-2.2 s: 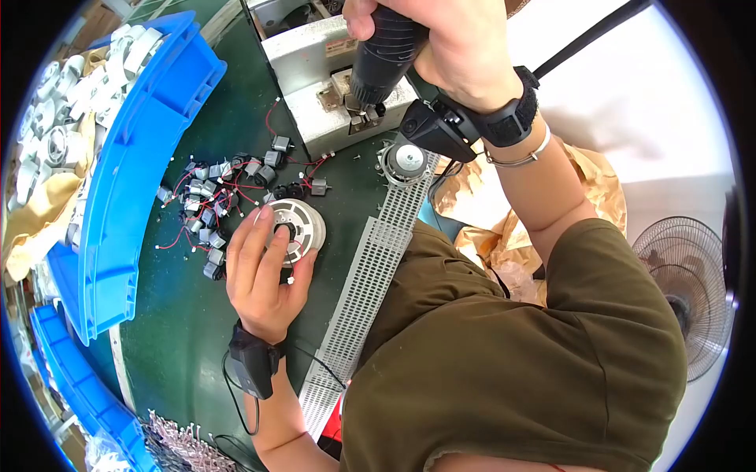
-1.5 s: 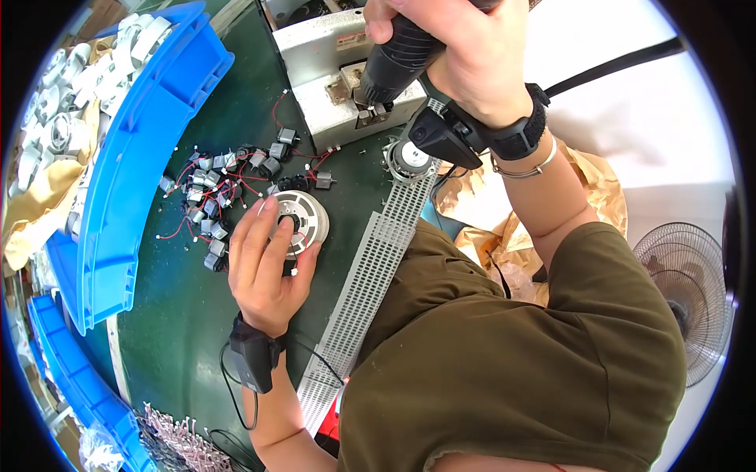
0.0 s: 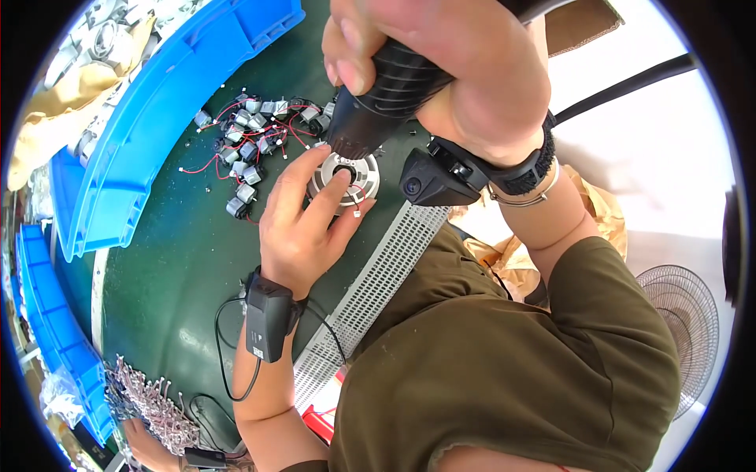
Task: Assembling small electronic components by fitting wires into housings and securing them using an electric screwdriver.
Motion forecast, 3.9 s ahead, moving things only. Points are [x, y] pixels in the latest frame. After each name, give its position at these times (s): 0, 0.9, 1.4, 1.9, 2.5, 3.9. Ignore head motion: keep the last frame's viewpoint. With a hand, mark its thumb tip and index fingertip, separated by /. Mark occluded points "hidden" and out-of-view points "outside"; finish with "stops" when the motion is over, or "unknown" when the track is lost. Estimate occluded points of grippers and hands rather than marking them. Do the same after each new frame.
black electric screwdriver: [396, 77] [369, 17] [401, 19] outside stops
white round housing with motor: [346, 179] [345, 176] [124, 296] [116, 362] stops
small motor with red wire: hidden hidden hidden [212, 216] [300, 141] [345, 148]
left hand: [357, 202]/[343, 177] [359, 202]/[343, 177] [124, 287]/[90, 293] [209, 215]/[199, 199] [126, 31]/[121, 15] [353, 203]/[321, 137]
right hand: [333, 17]/outside [282, 61]/outside outside [356, 82]/outside [291, 176]/[264, 143] [370, 155]/[349, 130]

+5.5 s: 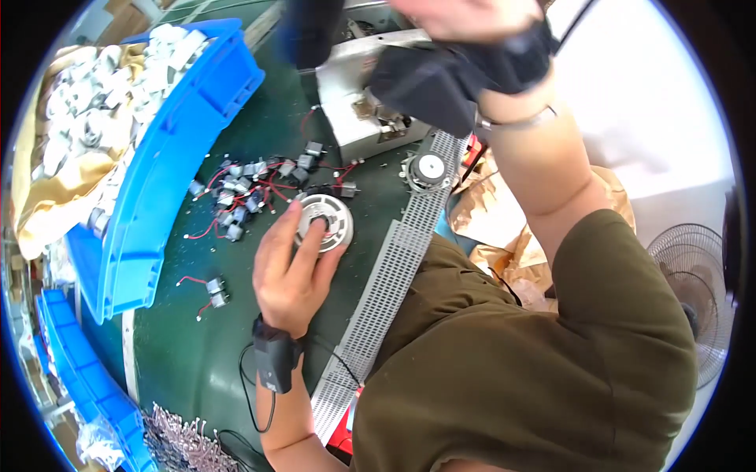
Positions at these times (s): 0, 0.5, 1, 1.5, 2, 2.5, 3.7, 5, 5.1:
black electric screwdriver: hidden [422, 63] [433, 86] [316, 144] [314, 154] [302, 141] hidden [150, 61] [150, 61]
white round plastic housing: [321, 222] [322, 226] [321, 228] [324, 224] [325, 224] [324, 224] [144, 346] stops
small motor with red wire: [319, 223] [316, 231] [316, 231] [325, 222] [327, 222] [327, 221] [144, 337] hidden hidden
small motor with red wire: [215, 286] [215, 286] [215, 286] [215, 286] [215, 286] [215, 286] [186, 275] [312, 221] [309, 220]
left hand: [334, 245]/[321, 222] [324, 256]/[315, 228] [325, 255]/[315, 227] [340, 243]/[323, 222] [342, 243]/[327, 219] [344, 246]/[326, 224] [182, 271]/[189, 275] [104, 185]/[108, 174] [98, 159]/[100, 149]

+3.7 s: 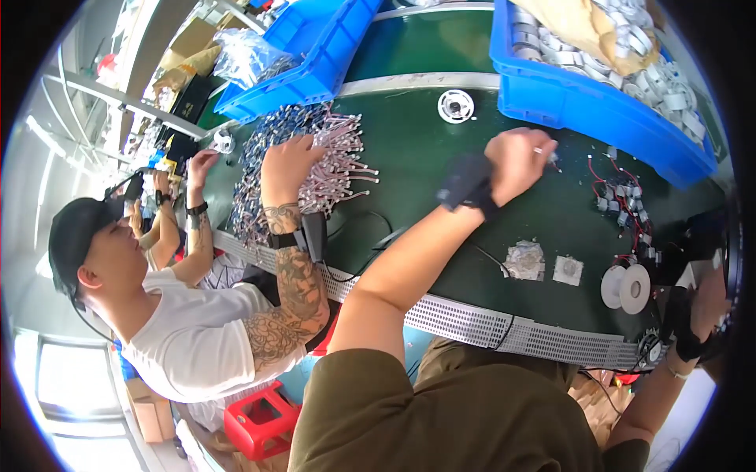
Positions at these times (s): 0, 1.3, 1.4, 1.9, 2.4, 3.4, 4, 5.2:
black electric screwdriver: hidden [683, 100] [683, 100] [683, 100] [683, 100] [683, 100] [717, 238] [702, 331]
white round plastic housing: hidden hidden hidden [647, 26] [662, 284] [652, 288] [646, 289] [646, 291]
small motor with red wire: [549, 157] [657, 287] [656, 285] [657, 297] [684, 287] [635, 284] [626, 281] [632, 285]
left hand: [548, 151]/[541, 156] [585, 54]/[583, 52] [602, 46]/[601, 42] [612, 20]/outside [620, 250]/[628, 240] [610, 305]/[644, 258] [602, 293]/[621, 280] [603, 300]/[622, 281]
right hand: [708, 254]/[713, 237] [645, 296]/[660, 269] [644, 295]/[659, 268] [645, 309]/[661, 285] [669, 295]/[683, 270] [660, 271]/[666, 250] unknown

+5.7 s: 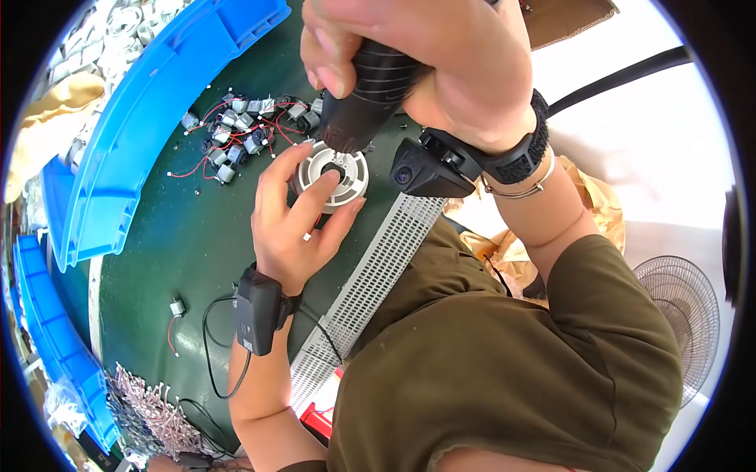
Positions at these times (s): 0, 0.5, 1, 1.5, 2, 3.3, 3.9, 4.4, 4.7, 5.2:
black electric screwdriver: [376, 80] [348, 80] [361, 35] outside outside outside outside outside outside outside
white round plastic housing: [333, 175] [335, 175] [327, 176] [130, 321] stops
white round plastic housing: hidden hidden hidden hidden hidden [261, 171] [335, 179] [316, 185] [332, 172] [336, 173]
small motor with red wire: [333, 173] [334, 172] [326, 177] [191, 269] [134, 322] [134, 322] [134, 322] hidden hidden hidden
small motor with red wire: [177, 308] [177, 308] [177, 308] [177, 308] [173, 261] [355, 99] [337, 163] [335, 167] [334, 169] [332, 174]
left hand: [350, 202]/[332, 174] [353, 202]/[335, 175] [344, 199]/[321, 171] [109, 309]/[83, 315] [163, 253]/[166, 240] [299, 200]/[232, 130] [349, 201]/[305, 145] [351, 198]/[316, 137] [346, 199]/[322, 156] [340, 203]/[331, 177]
right hand: [302, 8]/outside [261, 47]/outside unknown

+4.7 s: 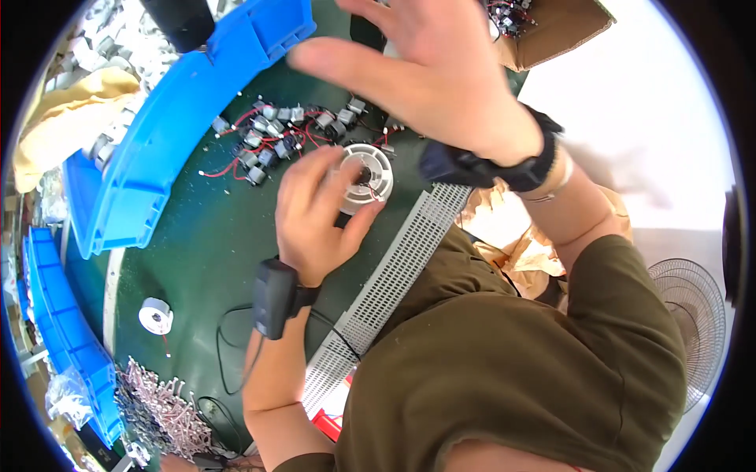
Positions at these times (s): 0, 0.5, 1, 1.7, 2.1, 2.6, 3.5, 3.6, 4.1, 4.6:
black electric screwdriver: [180, 19] outside [514, 47] [525, 78] [403, 97] [393, 98] [404, 32] [480, 21] [363, 30] outside
white round plastic housing: [363, 177] [362, 180] [348, 188] [353, 185] [363, 181] [363, 181] [357, 183] [299, 172] [163, 300] [163, 300]
small motor with red wire: [361, 176] [360, 180] [343, 190] [350, 186] [360, 179] [361, 179] [355, 180] [299, 173] hidden hidden
left hand: [371, 204]/[353, 164] [366, 208]/[359, 183] [350, 218]/[342, 190] [359, 212]/[351, 185] [372, 206]/[360, 182] [375, 206]/[362, 182] [369, 203]/[349, 174] [315, 186]/[276, 158] [213, 167]/[197, 164] [209, 122]/[205, 151]

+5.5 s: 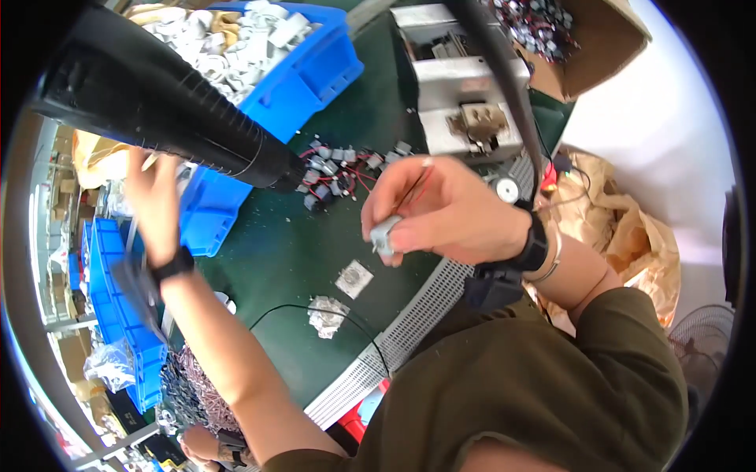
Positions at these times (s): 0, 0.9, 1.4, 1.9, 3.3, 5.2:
black electric screwdriver: [165, 106] [165, 106] [165, 106] [165, 106] [501, 84] [502, 97]
left hand: [171, 146]/[166, 132] [409, 245]/[375, 201] [401, 245]/[373, 207] [399, 250]/[378, 200] [385, 252]/[383, 228] [390, 252]/[383, 227]
right hand: [395, 247]/[377, 218] [413, 216]/[393, 213] [395, 241]/[385, 218] [411, 228]/[402, 227] [499, 30]/[499, 8] [505, 53]/[506, 14]

